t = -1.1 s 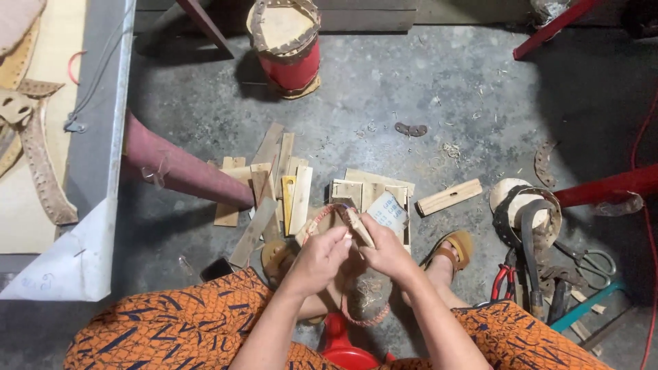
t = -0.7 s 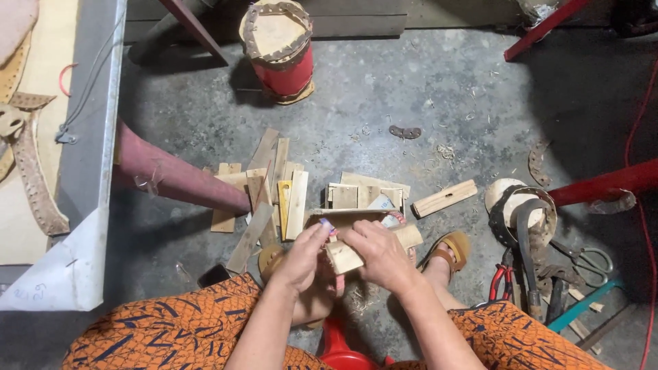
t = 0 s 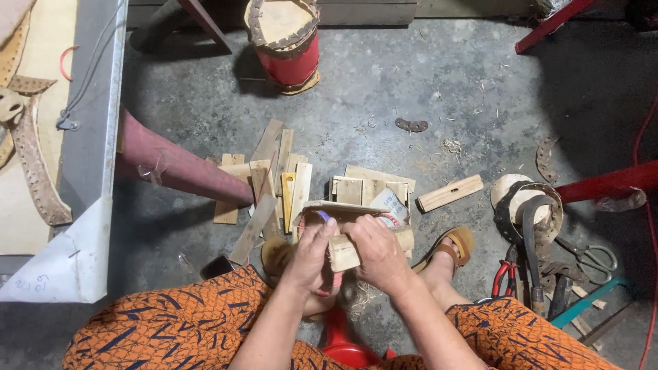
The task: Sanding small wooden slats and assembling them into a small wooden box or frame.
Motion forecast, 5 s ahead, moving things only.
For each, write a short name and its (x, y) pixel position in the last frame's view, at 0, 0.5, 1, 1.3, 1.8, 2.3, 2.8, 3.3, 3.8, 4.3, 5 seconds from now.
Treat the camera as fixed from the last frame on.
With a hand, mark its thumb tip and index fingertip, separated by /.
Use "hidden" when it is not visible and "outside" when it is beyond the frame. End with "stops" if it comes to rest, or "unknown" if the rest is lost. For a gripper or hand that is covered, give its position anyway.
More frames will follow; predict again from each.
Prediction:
small wooden box with pink loop handles: (341, 230) (333, 233) (364, 237) (363, 210) (351, 213) (344, 209) (343, 215) (347, 206) (355, 211) (359, 209) (339, 218)
thick pale wooden slat: (370, 247) (364, 252) (441, 216) (419, 219) (397, 204) (404, 210) (341, 251) (369, 212) (350, 257) (471, 194) (456, 198)
left hand: (329, 220)/(338, 241) (333, 229)/(343, 245) (327, 216)/(334, 219) (384, 275)/(376, 260) (378, 259)/(373, 276) (368, 242)/(374, 243) (375, 236)/(366, 228) (370, 230)/(363, 230) (368, 222)/(363, 230) (375, 233)/(376, 240) (311, 211)/(305, 196)
right hand: (351, 234)/(343, 232) (348, 257)/(340, 233) (420, 205)/(427, 188) (404, 203)/(419, 185) (381, 214)/(393, 188) (384, 226)/(387, 201) (342, 250)/(332, 233) (352, 232)/(352, 208) (341, 253)/(337, 245) (493, 176)/(509, 187) (384, 229)/(380, 225)

